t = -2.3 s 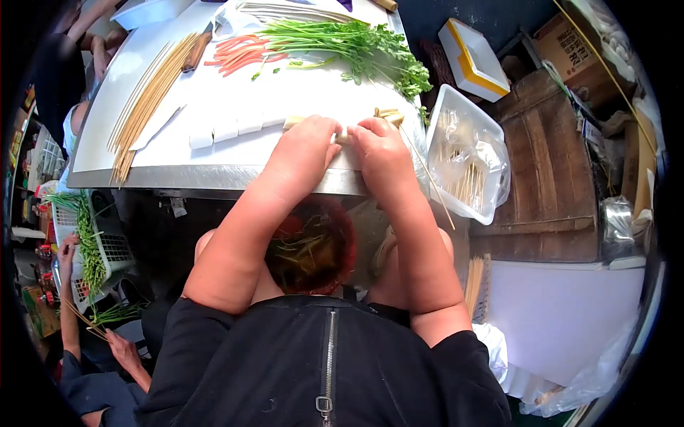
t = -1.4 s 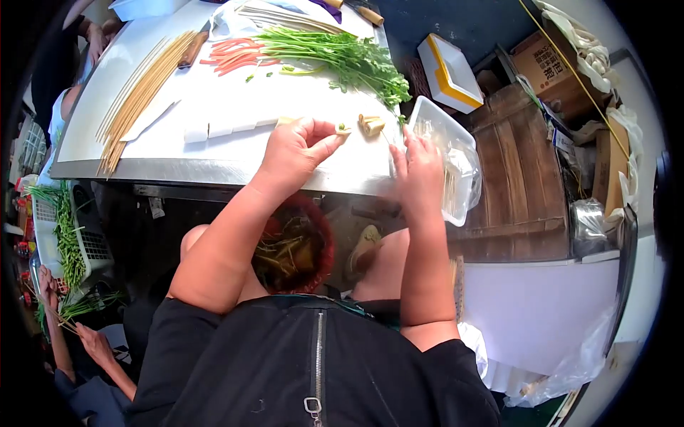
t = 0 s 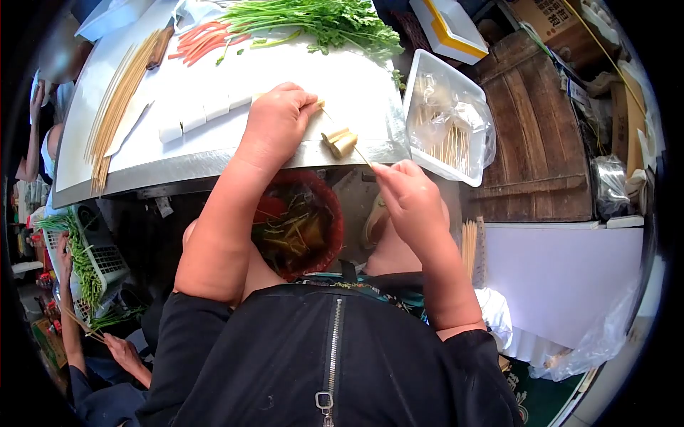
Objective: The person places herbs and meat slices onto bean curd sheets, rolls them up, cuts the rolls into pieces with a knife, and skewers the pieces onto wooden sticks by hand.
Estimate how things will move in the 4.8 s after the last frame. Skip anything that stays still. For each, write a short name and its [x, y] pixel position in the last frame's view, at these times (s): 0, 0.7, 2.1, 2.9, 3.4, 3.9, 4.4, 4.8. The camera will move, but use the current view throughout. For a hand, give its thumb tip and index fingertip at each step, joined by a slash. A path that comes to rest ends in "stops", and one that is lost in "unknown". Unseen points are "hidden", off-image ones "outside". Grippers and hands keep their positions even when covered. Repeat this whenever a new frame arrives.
wooden skewer with bean curd rolls: [341, 143] [355, 87] [355, 87] [355, 87] [355, 87] [355, 87] [348, 119] [343, 156]
bean curd roll piece: [317, 105] [348, 74] [348, 74] [348, 74] [348, 74] [348, 74] [337, 104] [331, 142]
bean curd roll piece: hidden [259, 100] [293, 121] [297, 130] [301, 111] [296, 90] [296, 110] [299, 104]
left hand: [313, 106]/[313, 98] [218, 63]/[213, 43] [289, 136]/[284, 130] [296, 138]/[292, 128] [292, 115]/[292, 105] [296, 103]/[301, 97] [296, 110]/[292, 99] [298, 108]/[291, 102]
right hand: [380, 182]/[375, 169] [276, 97]/[278, 81] [302, 134]/[304, 127] [309, 138]/[313, 131] [308, 127]/[303, 115] [302, 101]/[298, 81] [384, 152]/[378, 139] [378, 184]/[372, 168]

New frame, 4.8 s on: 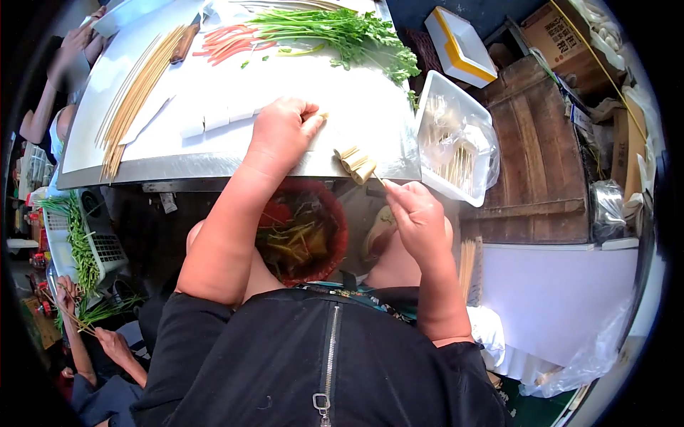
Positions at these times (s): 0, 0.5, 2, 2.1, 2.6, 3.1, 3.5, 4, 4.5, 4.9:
wooden skewer with bean curd rolls: [361, 169] [349, 155] [360, 219] [351, 219] [323, 227] [345, 251] [346, 258] [372, 279] [394, 297] [401, 300]
bean curd roll piece: [348, 155] [336, 140] hidden hidden hidden hidden hidden hidden hidden hidden
bean curd roll piece: [321, 115] [323, 116] [344, 185] [333, 184] [299, 191] [318, 209] [324, 208] [342, 231] [362, 256] [374, 261]
wooden skewer: hidden hidden [414, 249] [389, 273] [372, 268] [374, 266] [369, 264] [382, 272] [400, 285] [404, 287]
left hand: [320, 119]/[314, 113] [318, 120]/[315, 112] [360, 196]/[365, 170] [353, 195]/[354, 167] [319, 201]/[318, 172] [356, 230]/[337, 183] [315, 203]/[333, 159] [363, 244]/[369, 195] [388, 264]/[397, 213] [403, 269]/[406, 223]
right hand: [390, 198]/[386, 182] [378, 183]/[376, 174] [428, 295]/[428, 277] [408, 301]/[408, 287] [394, 299]/[391, 282] [393, 299]/[390, 283] [391, 301]/[389, 286] [397, 303]/[399, 290] [407, 310]/[411, 299] [408, 308]/[410, 295]

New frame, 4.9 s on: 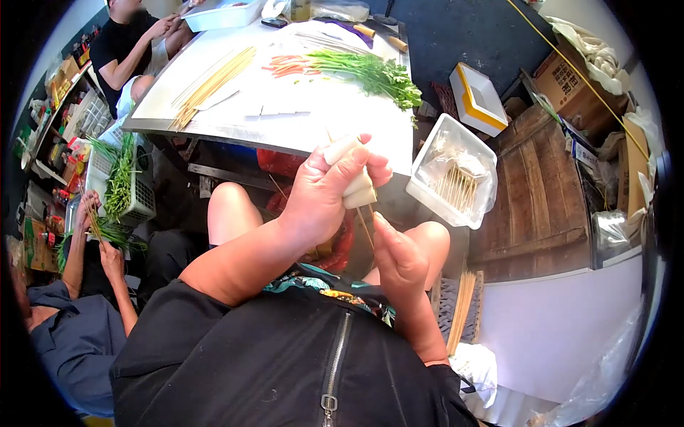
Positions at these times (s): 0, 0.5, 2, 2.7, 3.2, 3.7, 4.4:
wooden skewer with bean curd rolls: [359, 193] [368, 195] [470, 174] hidden hidden hidden hidden
wooden skewer: [371, 209] [377, 213] [468, 181] hidden hidden hidden hidden
bean curd roll piece: hidden hidden hidden [304, 103] [348, 96] [343, 121] [337, 135]
left hand: [355, 150]/[364, 137] [366, 155]/[368, 147] [389, 195]/[396, 189] [341, 143]/[348, 133] [312, 100]/[313, 96] [337, 123]/[341, 115] [331, 139]/[334, 132]
right hand: [375, 237]/[374, 214] [372, 223]/[384, 204] [463, 176]/[461, 179] [312, 104]/[311, 93] [353, 101]/[354, 92] [349, 130]/[347, 120] [342, 142]/[340, 118]

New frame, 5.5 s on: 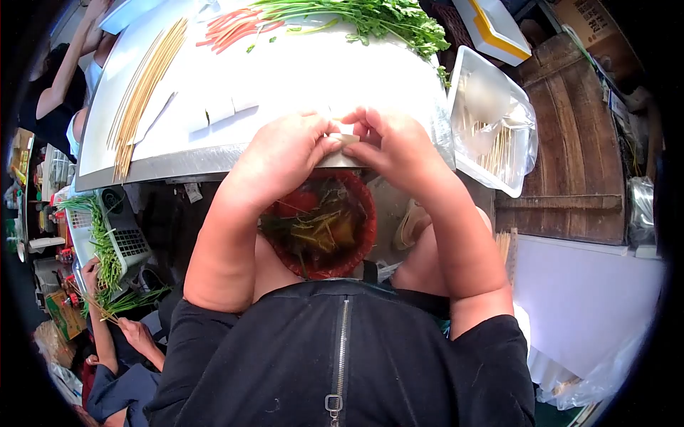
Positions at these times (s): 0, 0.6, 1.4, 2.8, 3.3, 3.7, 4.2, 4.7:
bean curd roll piece: [344, 136] [349, 126] [323, 79] [337, 126] [344, 128] [343, 126] [343, 127] [388, 82]
wooden skewer: hidden hidden hidden [471, 277] [482, 215] [382, 189] [379, 190] [413, 108]
left hand: [334, 142]/[329, 134] [336, 127]/[332, 120] [316, 102]/[315, 69] [335, 135]/[331, 121] [340, 133]/[335, 120] [340, 133]/[333, 121] [340, 133]/[334, 124] [368, 127]/[363, 111]
right hand: [349, 145]/[350, 124] [354, 133]/[354, 115] [343, 87]/[331, 70] [488, 282]/[488, 285] [479, 241]/[484, 223] [401, 232]/[397, 203] [392, 224]/[387, 199] [415, 119]/[409, 104]

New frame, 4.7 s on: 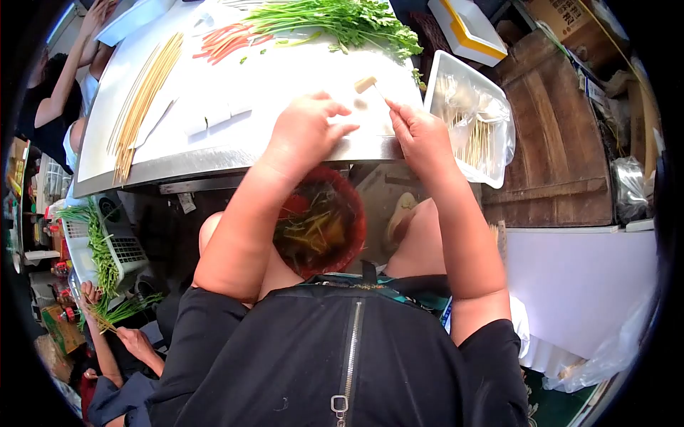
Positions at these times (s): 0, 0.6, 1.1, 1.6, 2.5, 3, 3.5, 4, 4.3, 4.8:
bean curd roll piece: [239, 107] [264, 92] [260, 80] [295, 110] [304, 138] [313, 128] [306, 129] [307, 119] [309, 105] [295, 90]
left hand: [350, 124]/[345, 111] [318, 139]/[320, 135] [107, 388]/[143, 426] [288, 105]/[290, 91] [297, 139]/[295, 135] [301, 135]/[297, 128] [303, 142]/[304, 114] [303, 125]/[297, 115] [301, 113]/[298, 101] [284, 104]/[275, 75]
right hand: [391, 115]/[386, 102] [259, 94]/[256, 83] [265, 85]/[264, 73] [315, 121]/[307, 115] [316, 144]/[314, 135] [313, 134]/[313, 119] [316, 137]/[313, 127] [314, 126]/[311, 113] [320, 106]/[318, 97] [307, 97]/[296, 79]

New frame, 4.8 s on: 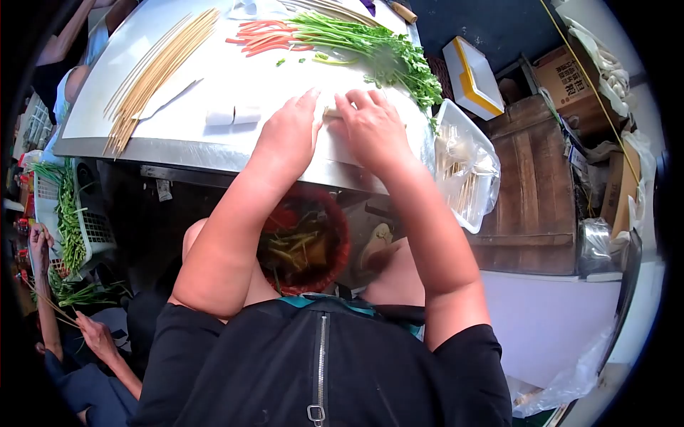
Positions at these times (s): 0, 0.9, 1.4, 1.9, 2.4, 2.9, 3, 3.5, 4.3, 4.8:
bean curd roll piece: [395, 133] [385, 143] [361, 176] [350, 157] [394, 122] stops
wooden skewer: [409, 157] [403, 166] [376, 187] [368, 170] [413, 137] [420, 145] stops
bean curd roll piece: [330, 111] [329, 128] [330, 124] [330, 123] [384, 118] stops
bean curd roll piece: [247, 115] [247, 115] [247, 115] [247, 115] [247, 115] [284, 92] [324, 64] [329, 140] [332, 136] [330, 153]
left hand: [319, 122]/[318, 90] [330, 131]/[325, 123] [328, 129]/[322, 118] [325, 125]/[322, 118] [231, 63]/[230, 40] [199, 66]/[193, 42] [223, 67]/[218, 41] [322, 143]/[325, 133] [326, 150]/[328, 140] [328, 167]/[321, 155]
right hand: [342, 122]/[337, 101] [408, 181]/[405, 168] [389, 211]/[386, 196] [378, 186]/[376, 180] [409, 148]/[410, 138] [279, 99]/[280, 88] [325, 78]/[330, 68] [341, 156]/[340, 144] [339, 144]/[340, 140] [342, 165]/[341, 155]

